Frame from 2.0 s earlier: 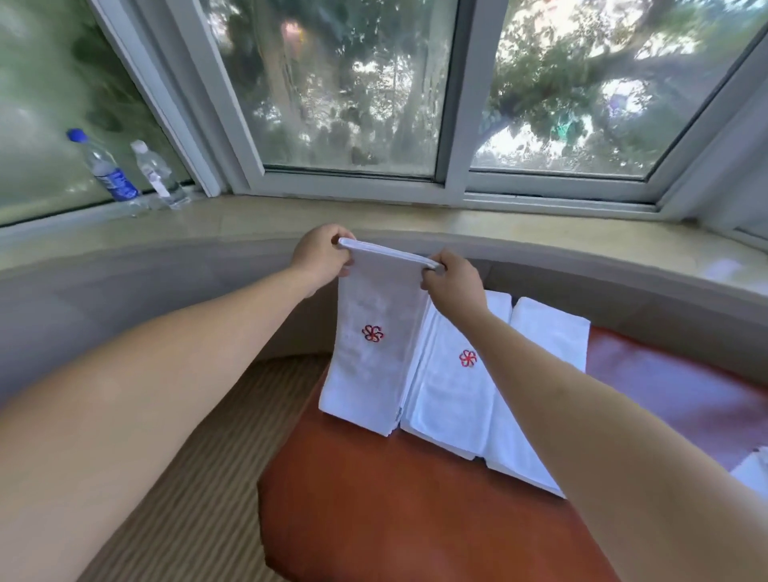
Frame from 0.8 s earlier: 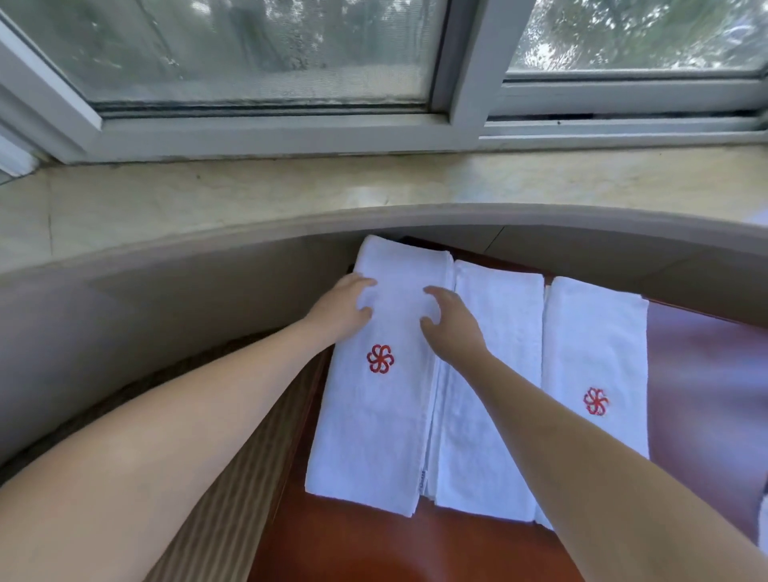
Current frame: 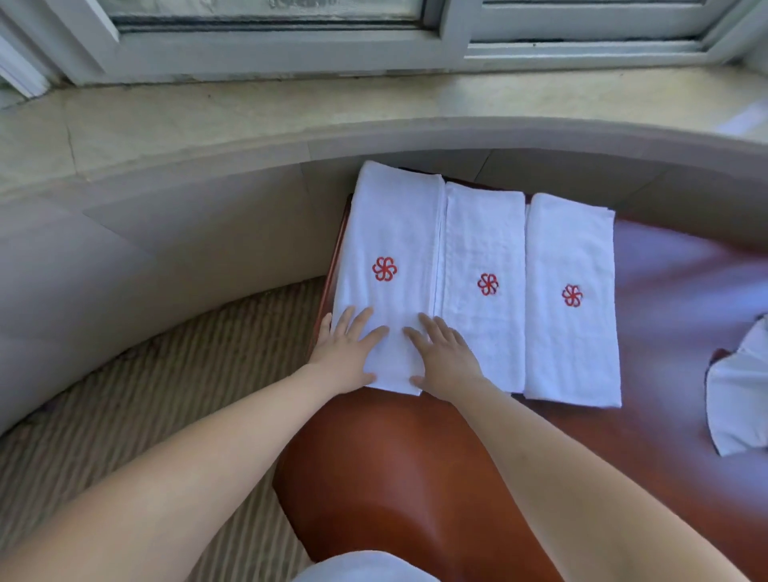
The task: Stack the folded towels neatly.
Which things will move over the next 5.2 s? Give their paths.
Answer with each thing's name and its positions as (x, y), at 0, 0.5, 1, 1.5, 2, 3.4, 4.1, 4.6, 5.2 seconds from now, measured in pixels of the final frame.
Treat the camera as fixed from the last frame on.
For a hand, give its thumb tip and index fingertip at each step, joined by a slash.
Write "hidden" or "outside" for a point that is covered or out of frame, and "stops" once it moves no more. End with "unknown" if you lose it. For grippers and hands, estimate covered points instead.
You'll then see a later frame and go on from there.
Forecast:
white towel with blue flower: hidden outside outside outside outside outside outside (717, 517) (644, 481)
left hand: (374, 375)/(383, 324) (471, 395)/(477, 349) outside outside outside outside outside outside outside/(747, 525)
right hand: (412, 376)/(409, 324) (503, 416)/(511, 365) outside outside outside outside outside outside outside

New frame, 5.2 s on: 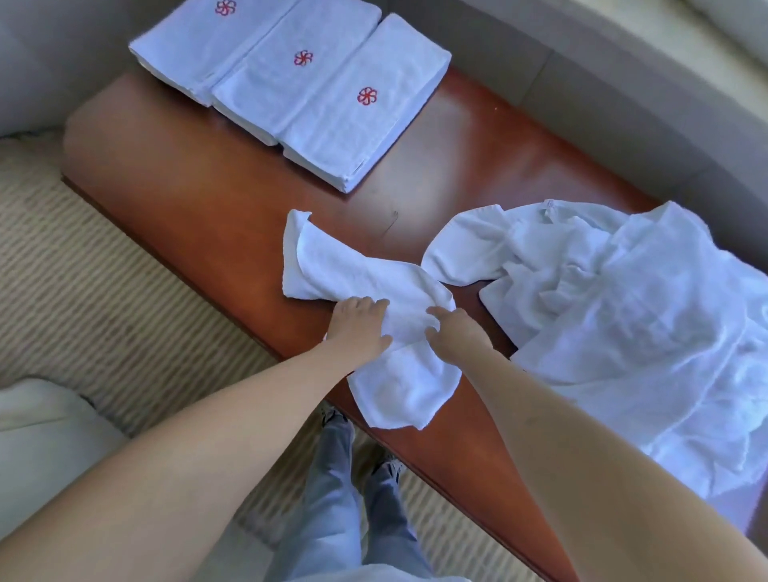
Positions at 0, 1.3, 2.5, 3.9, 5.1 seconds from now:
white towel with blue flower: (390, 324) (391, 331) (385, 321) (430, 291) (412, 336)
left hand: (391, 334)/(384, 299) (346, 324)/(326, 314) (314, 358)/(298, 347) (270, 236)/(286, 213) (261, 257)/(278, 234)
right hand: (430, 326)/(429, 308) (481, 366)/(483, 369) (479, 366)/(483, 369) (705, 243)/(667, 223) (618, 317)/(607, 312)

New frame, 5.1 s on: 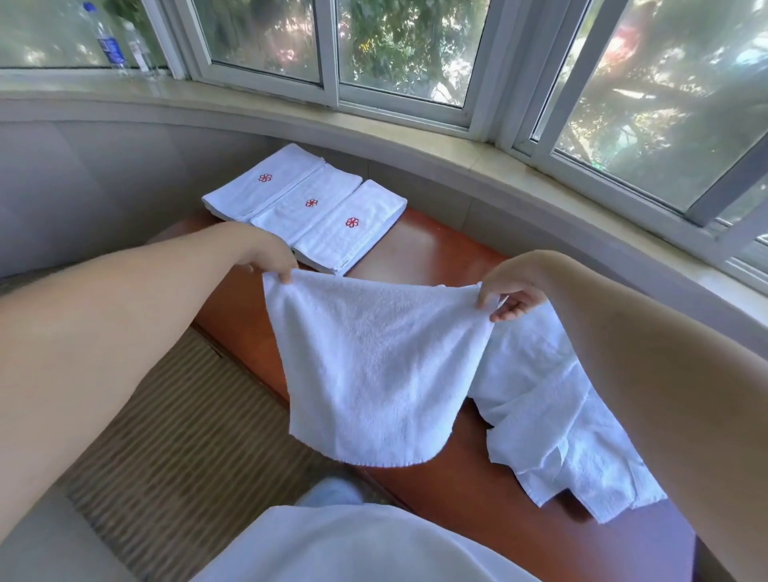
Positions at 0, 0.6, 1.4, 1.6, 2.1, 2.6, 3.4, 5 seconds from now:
white towel with blue flower: (378, 360) (360, 323) (364, 331) (364, 328) (361, 318) (360, 325) (360, 325) (348, 384)
left hand: (283, 279)/(292, 274) (298, 334)/(297, 325) (304, 380)/(299, 381) (300, 368)/(297, 367) (289, 340)/(293, 338) (278, 365)/(283, 363) (285, 368)/(274, 368) (266, 299)/(247, 307)
right hand: (484, 309)/(481, 310) (419, 352)/(416, 346) (433, 391)/(437, 390) (434, 380)/(433, 377) (430, 358)/(428, 359) (429, 382)/(431, 388) (423, 377)/(426, 384) (482, 367)/(486, 365)

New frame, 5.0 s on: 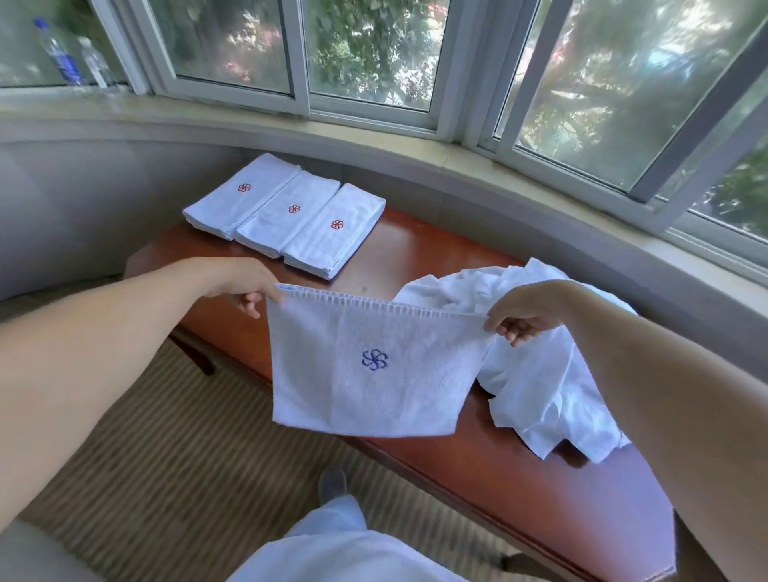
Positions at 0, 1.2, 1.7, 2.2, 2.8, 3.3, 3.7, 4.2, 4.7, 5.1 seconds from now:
white towel with blue flower: (374, 362) (376, 383) (373, 373) (372, 373) (370, 368) (371, 368) (371, 364) (385, 372) (376, 357) (359, 332)
left hand: (287, 293)/(267, 304) (294, 392)/(284, 399) (306, 353)/(293, 355) (326, 364)/(336, 348) (355, 372)/(362, 350) (360, 377)/(356, 351) (406, 373)/(412, 356) (438, 356)/(439, 361) (417, 327)/(424, 330) (364, 277)/(369, 275)
right hand: (491, 332)/(495, 329) (462, 407)/(454, 411) (449, 359)/(445, 367) (424, 363)/(425, 356) (390, 378)/(395, 357) (421, 383)/(430, 362) (438, 401)/(454, 408) (435, 407)/(439, 409) (441, 374)/(442, 374) (421, 316)/(419, 316)

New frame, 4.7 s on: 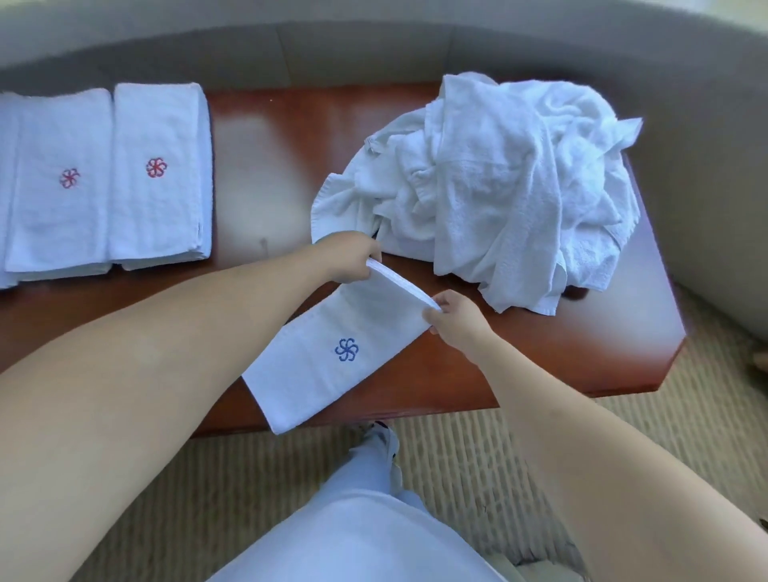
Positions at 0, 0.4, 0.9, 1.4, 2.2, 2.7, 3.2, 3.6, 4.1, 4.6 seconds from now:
white towel with blue flower: (343, 346) (320, 346) (155, 355) outside outside outside (73, 189) (91, 198) (87, 181) (87, 181)
left hand: (366, 269)/(375, 266) (258, 281)/(263, 273) outside outside outside outside outside (42, 159)/(51, 141) (11, 257)/(26, 226) outside
right hand: (428, 312)/(428, 310) (384, 289)/(378, 286) (155, 276)/(146, 267) outside outside outside (55, 78)/(60, 76) (83, 156)/(82, 139) (64, 251)/(67, 222) outside

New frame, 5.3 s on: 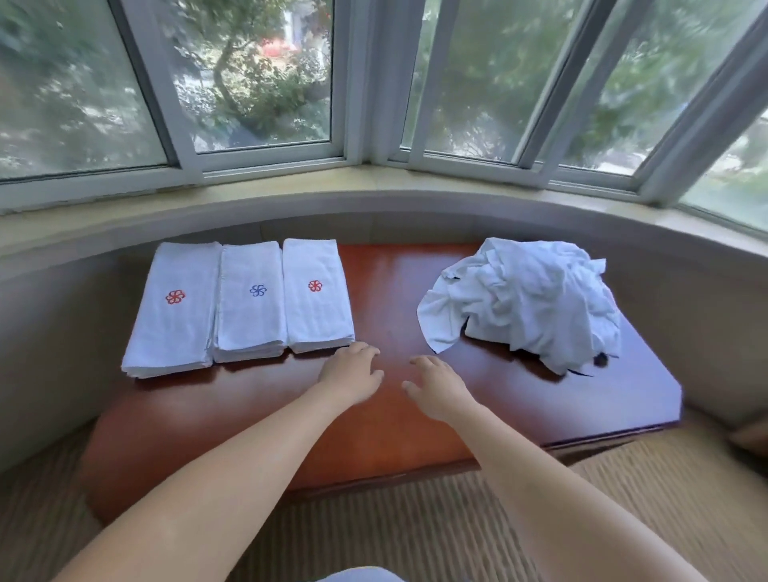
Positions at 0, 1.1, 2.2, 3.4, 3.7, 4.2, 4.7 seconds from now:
plain crumpled white towel: (546, 294) (546, 294) (536, 276) (559, 379) (547, 388) (485, 355) (438, 358)
left hand: (381, 370)/(377, 351) (580, 326)/(563, 319) (535, 286)/(519, 290) (578, 343)/(551, 335) (562, 348)/(543, 340) (463, 333)/(440, 319) (451, 395)/(431, 384)
right hand: (405, 381)/(411, 358) (616, 335)/(610, 322) (566, 298)/(573, 299) (567, 319)/(562, 322) (561, 362)/(547, 360) (514, 302)/(494, 276) (502, 374)/(493, 374)

